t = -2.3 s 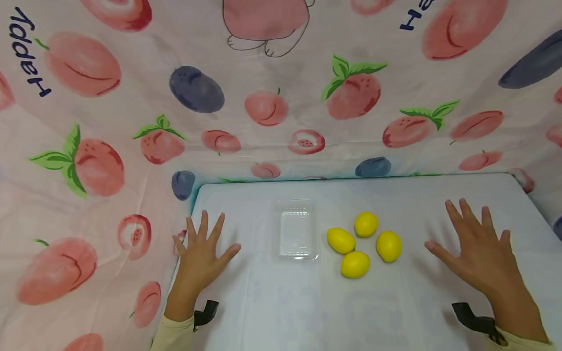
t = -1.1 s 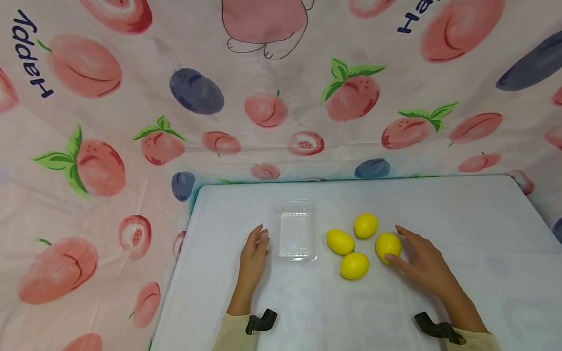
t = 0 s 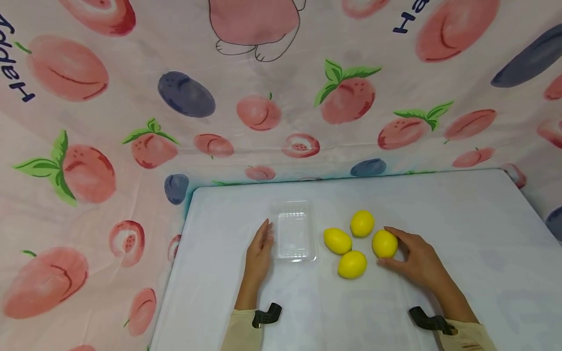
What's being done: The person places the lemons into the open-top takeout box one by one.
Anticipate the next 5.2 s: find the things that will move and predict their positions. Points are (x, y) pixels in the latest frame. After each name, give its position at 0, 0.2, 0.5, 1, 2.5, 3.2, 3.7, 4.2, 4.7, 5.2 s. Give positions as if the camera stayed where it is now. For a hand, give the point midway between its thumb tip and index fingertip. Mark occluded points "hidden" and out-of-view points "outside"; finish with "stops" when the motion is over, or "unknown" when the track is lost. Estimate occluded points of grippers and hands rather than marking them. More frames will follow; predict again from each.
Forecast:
yellow lemon: (385, 244) (384, 244) (385, 244) (387, 241) (333, 217) (304, 210) (291, 210) (289, 212) (286, 215) (285, 218)
right hand: (382, 244) (382, 244) (383, 243) (385, 240) (331, 217) (302, 211) (289, 211) (287, 212) (284, 215) (283, 217)

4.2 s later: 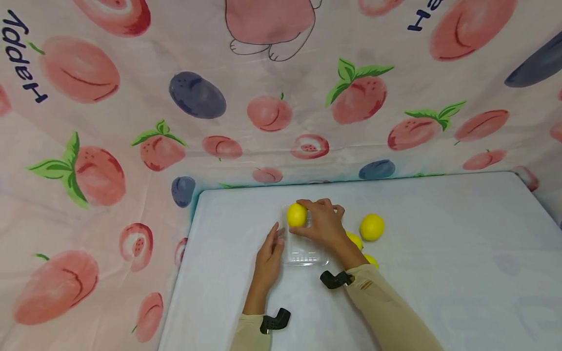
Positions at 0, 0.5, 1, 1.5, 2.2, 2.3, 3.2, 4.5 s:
right hand: (295, 215) (292, 218) (291, 220) (291, 221) (297, 219) (298, 218) (352, 201) (369, 218)

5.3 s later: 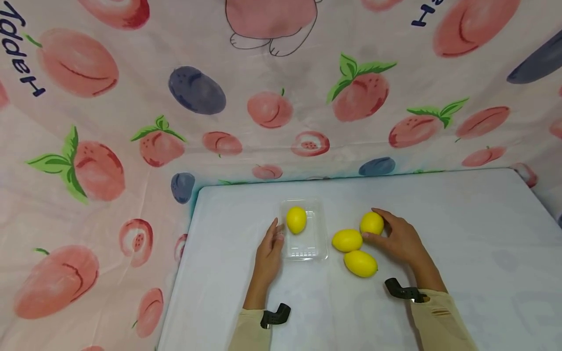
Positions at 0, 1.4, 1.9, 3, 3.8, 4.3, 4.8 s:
yellow lemon: (371, 224) (369, 222) (346, 218) (312, 216) stops
right hand: (369, 222) (366, 219) (343, 216) (309, 217) stops

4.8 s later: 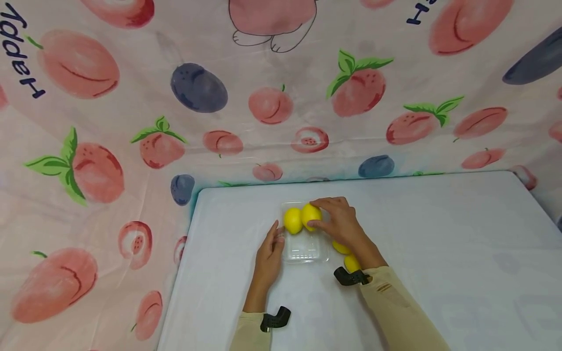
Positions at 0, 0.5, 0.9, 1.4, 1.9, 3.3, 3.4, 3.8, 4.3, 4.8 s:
yellow lemon: (341, 248) (341, 248) (341, 248) (341, 248) (341, 248) (341, 248) (341, 248) (351, 236) stops
right hand: (310, 213) (313, 215) (314, 216) (314, 214) (317, 213) (350, 227) (352, 230) stops

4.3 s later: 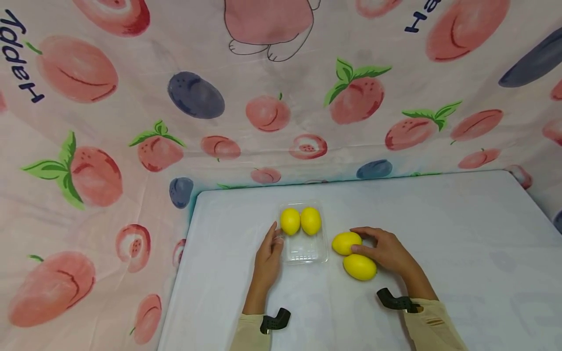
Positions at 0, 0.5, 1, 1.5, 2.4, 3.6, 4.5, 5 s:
yellow lemon: (347, 243) (347, 240) (352, 233) (346, 231) (322, 236) (296, 245) stops
right hand: (352, 238) (351, 236) (354, 230) (347, 226) (320, 232) (293, 244) stops

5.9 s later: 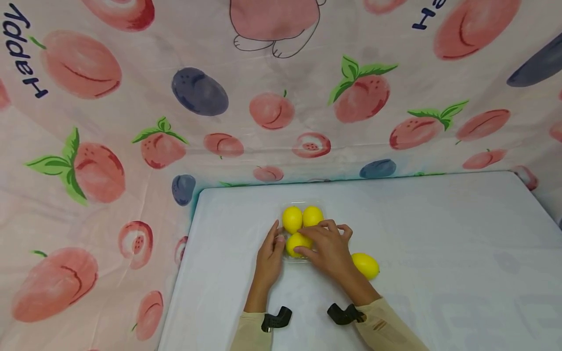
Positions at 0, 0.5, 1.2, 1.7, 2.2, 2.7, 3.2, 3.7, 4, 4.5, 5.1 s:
yellow lemon: (366, 265) (366, 265) (366, 265) (366, 265) (362, 264) (363, 264) (360, 264) (361, 260) (365, 258) (361, 256) (351, 249)
right hand: (298, 239) (318, 237) (350, 240) (361, 254) (363, 265) (365, 268) (362, 264) (362, 258) (364, 255) (359, 252) (351, 245)

